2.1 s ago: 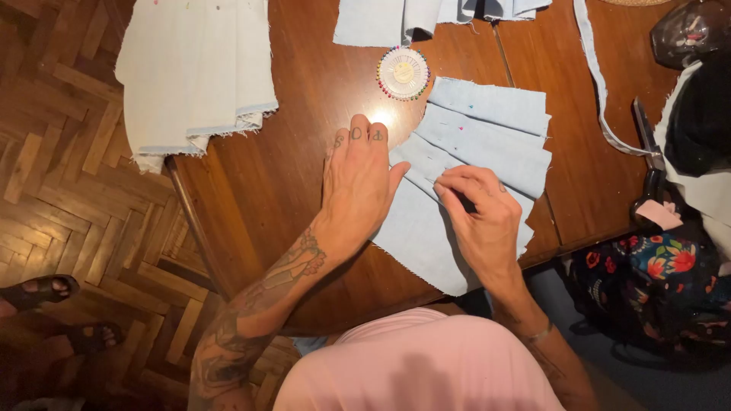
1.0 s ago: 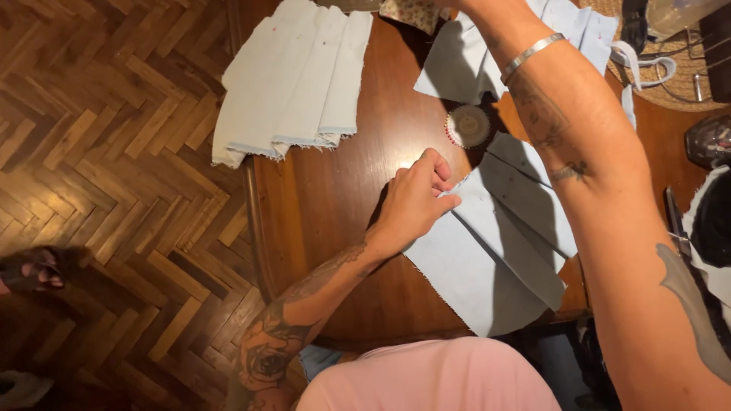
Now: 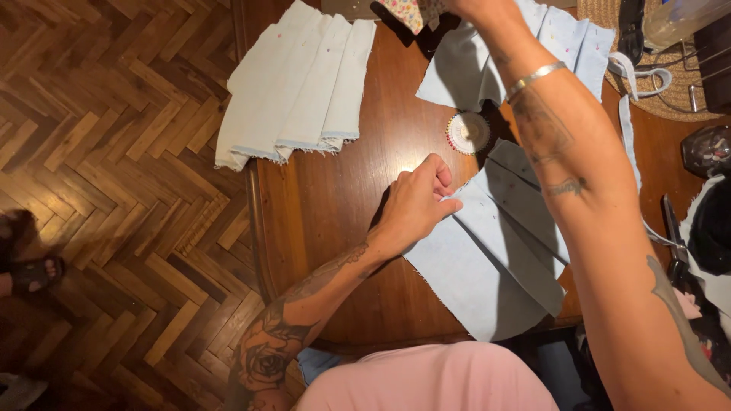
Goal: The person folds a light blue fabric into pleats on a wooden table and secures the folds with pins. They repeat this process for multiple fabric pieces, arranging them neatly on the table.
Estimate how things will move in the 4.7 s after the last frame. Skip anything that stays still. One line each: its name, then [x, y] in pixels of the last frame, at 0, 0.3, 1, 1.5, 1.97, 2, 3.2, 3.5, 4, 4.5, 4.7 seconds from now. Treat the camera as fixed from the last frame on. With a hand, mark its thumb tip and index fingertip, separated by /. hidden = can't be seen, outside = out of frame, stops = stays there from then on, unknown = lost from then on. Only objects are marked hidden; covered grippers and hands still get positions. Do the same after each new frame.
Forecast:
light blue fan-pleated fabric piece: [491, 237] [498, 236] [508, 229] [522, 228] [517, 228] [517, 231] stops
dark-headed sewing pin: hidden hidden [552, 262] hidden hidden hidden [534, 226] [537, 226] [539, 229] [549, 229] [549, 229]
left hand: [454, 210]/[445, 188] [457, 209]/[444, 188] [464, 204]/[453, 184] [470, 198]/[459, 177] [468, 202]/[456, 178] [469, 202]/[457, 179] [479, 209]/[471, 190] [470, 202]/[463, 187] [471, 211]/[463, 195] [456, 195]/[448, 170] [455, 196]/[474, 174]

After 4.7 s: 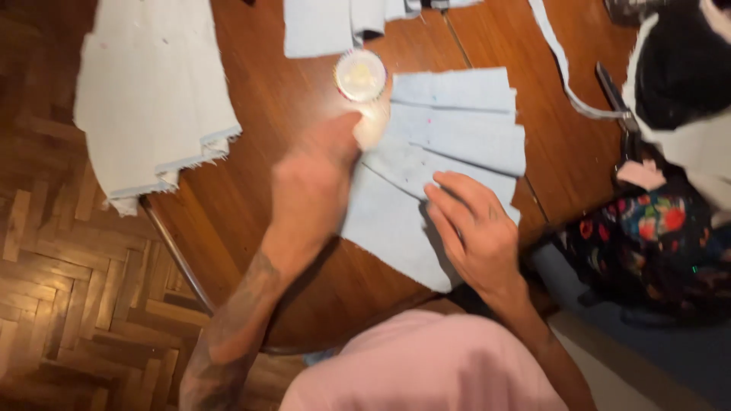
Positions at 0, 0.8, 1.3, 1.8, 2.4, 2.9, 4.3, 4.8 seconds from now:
light blue fan-pleated fabric piece: [434, 169] [449, 161] [457, 151] [459, 147] [460, 150] [449, 141] [457, 134] [458, 131]
left hand: [355, 152]/[363, 121] [354, 201]/[362, 186] [371, 182]/[361, 179] [365, 170]/[363, 165] [391, 210]/[391, 185] [352, 166]/[364, 156] [358, 142]/[346, 140] [362, 140]/[348, 137]
right hand: [428, 202]/[426, 180] [450, 248]/[455, 234] [468, 236]/[469, 230] [472, 235]/[477, 221] [478, 253]/[479, 224] [482, 243]/[481, 227] [506, 236]/[510, 231] [431, 202]/[441, 186]

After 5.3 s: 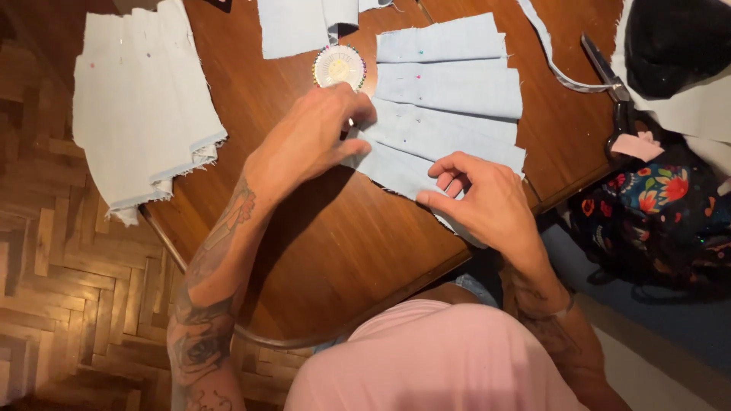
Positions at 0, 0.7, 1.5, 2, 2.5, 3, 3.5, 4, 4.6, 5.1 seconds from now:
light blue fan-pleated fabric piece: [443, 126] [442, 125] [443, 121] [446, 121] [447, 122] [445, 126] [442, 118] [417, 126] [412, 118] [408, 118]
left hand: [358, 147]/[358, 130] [361, 154]/[355, 150] [354, 148]/[346, 142] [374, 162]/[383, 151] [359, 179]/[384, 151] [358, 185]/[392, 156] [382, 197]/[396, 161] [391, 223]/[384, 182] [417, 227]/[388, 185] [420, 230]/[388, 185]
right hand: [424, 196]/[434, 178] [407, 178]/[412, 177] [416, 175]/[423, 168] [420, 176]/[426, 170] [419, 177]/[426, 170] [424, 174]/[426, 171] [463, 223]/[467, 199] [545, 184]/[538, 175] [455, 237]/[474, 167] [468, 233]/[484, 169]

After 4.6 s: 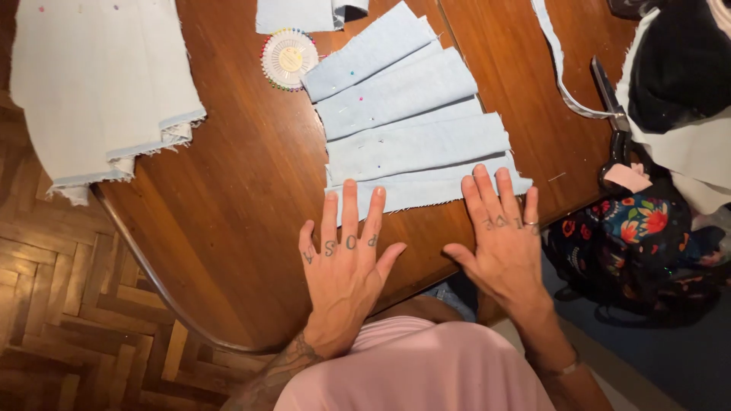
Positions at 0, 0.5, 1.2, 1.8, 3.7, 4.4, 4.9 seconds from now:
light blue fan-pleated fabric piece: [411, 120] [408, 120] [408, 117] [423, 121] stops
left hand: [403, 236]/[380, 189] [407, 238]/[380, 190] [361, 231]/[358, 191] [383, 229]/[376, 196] [403, 236]/[390, 192] [403, 240]/[392, 197] [399, 235]/[390, 198]
right hand: [442, 250]/[469, 179] [459, 249]/[480, 184] [371, 248]/[384, 170] [394, 249]/[401, 173] unknown

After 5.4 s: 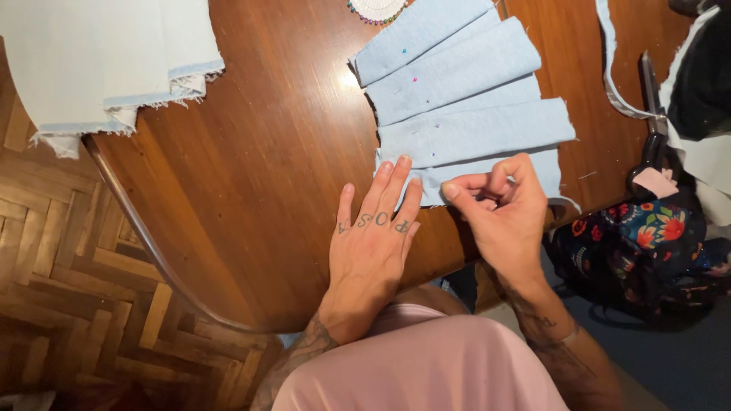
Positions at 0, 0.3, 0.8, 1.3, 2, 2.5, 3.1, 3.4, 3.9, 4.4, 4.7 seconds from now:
light blue fan-pleated fabric piece: [463, 108] [463, 108] [458, 110] [453, 116] [459, 126] [459, 127] [465, 130] [463, 132] [460, 137] [435, 131] [433, 131]
pink-headed sewing pin: [441, 187] [439, 190] [438, 194] [436, 210] [433, 221] [446, 224] stops
left hand: [416, 221]/[417, 182] [416, 222]/[418, 180] [418, 224]/[417, 187] [434, 214]/[427, 192] [418, 212]/[427, 206] [390, 232]/[391, 213] [353, 227]/[384, 205] [355, 235]/[383, 205] [430, 193]/[457, 145] [424, 201]/[426, 131] [430, 175]/[395, 92]
right hand: [451, 184]/[494, 190] [449, 185]/[492, 193] [449, 184]/[487, 195] [445, 194]/[483, 207] [429, 208]/[440, 195] [511, 225]/[520, 205] [542, 205]/[542, 191] [561, 217]/[549, 215] [527, 194]/[522, 159] [487, 208]/[497, 122] [431, 179]/[468, 81]

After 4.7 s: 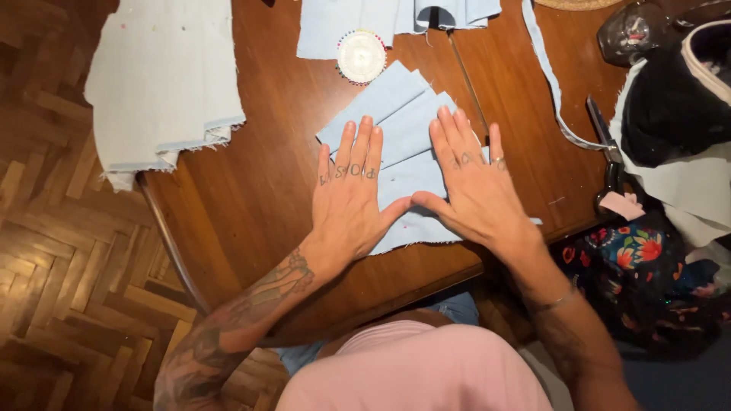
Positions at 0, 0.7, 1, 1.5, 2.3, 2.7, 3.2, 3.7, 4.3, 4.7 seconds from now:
light blue fan-pleated fabric piece: [411, 162] [405, 162] [408, 165] [416, 173] [411, 166] [416, 169] [412, 171] [413, 170] [417, 182] [417, 182]
round pin wheel with colored pins: [361, 56] [361, 56] [361, 56] [361, 56] [361, 56] [361, 56] [361, 56] [361, 56] [367, 64] [294, 119]
light blue loosely pleated fabric piece: [388, 17] [388, 17] [388, 17] [388, 17] [388, 17] [388, 17] [388, 17] [388, 17] [388, 17] outside
left hand: [414, 201]/[379, 133] [404, 227]/[374, 157] [393, 237]/[366, 161] [403, 210]/[366, 139] [447, 187]/[415, 113] [462, 223]/[452, 151] [385, 247]/[385, 192] [383, 261]/[389, 205] [369, 96]/[375, 50] [317, 149]/[314, 112]
right hand: [410, 200]/[435, 122] [463, 223]/[465, 146] [470, 221]/[478, 159] [524, 192]/[518, 116] [566, 173]/[497, 118] [581, 204]/[527, 149] [510, 235]/[508, 223] [466, 274]/[471, 203] [469, 70]/[474, 14] [441, 64]/[435, 29]

